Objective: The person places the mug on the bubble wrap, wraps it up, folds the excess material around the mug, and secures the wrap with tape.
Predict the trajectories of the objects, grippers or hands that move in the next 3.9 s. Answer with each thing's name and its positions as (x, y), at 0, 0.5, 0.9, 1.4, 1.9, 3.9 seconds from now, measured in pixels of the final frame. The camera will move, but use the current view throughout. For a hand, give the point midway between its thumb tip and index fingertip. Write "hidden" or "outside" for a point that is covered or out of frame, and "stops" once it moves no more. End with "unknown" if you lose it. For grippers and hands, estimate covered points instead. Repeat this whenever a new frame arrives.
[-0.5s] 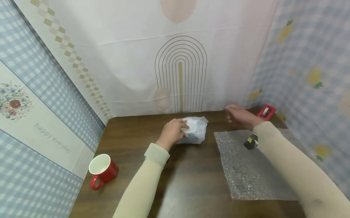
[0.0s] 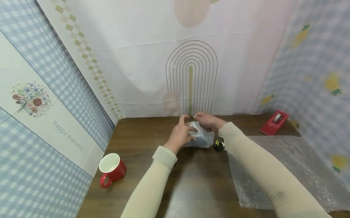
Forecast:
right hand: (196, 118) (193, 123) (195, 126) (201, 120) (212, 133) unknown

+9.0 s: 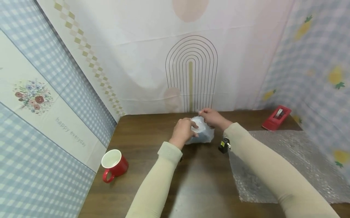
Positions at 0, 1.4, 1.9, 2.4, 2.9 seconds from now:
right hand: (201, 115) (199, 121) (204, 120) (205, 129) unknown

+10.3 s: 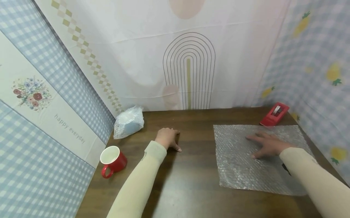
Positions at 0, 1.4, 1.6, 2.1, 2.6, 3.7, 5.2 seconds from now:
bubble wrap sheet: (261, 158) (224, 147) (220, 146) (212, 144) (208, 144) (203, 131) (204, 133)
left hand: (182, 141) (177, 139) (177, 135) (188, 140) (187, 145) (182, 133) (120, 155)
right hand: (251, 148) (213, 138) (210, 137) (202, 136) (200, 135) (219, 133) (221, 130)

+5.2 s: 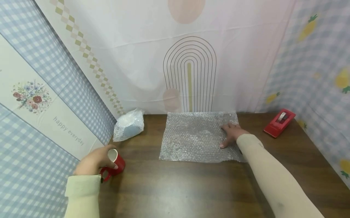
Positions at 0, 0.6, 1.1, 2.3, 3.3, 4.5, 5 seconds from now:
bubble wrap sheet: (202, 137) (202, 137) (202, 137) (202, 137) hidden (199, 147) (198, 145)
red mug with white interior: (113, 163) (115, 162) (144, 140) (200, 128) (200, 128) (198, 132) (198, 132)
left hand: (118, 158) (119, 157) (146, 137) (203, 127) (200, 127) (200, 120) (201, 124)

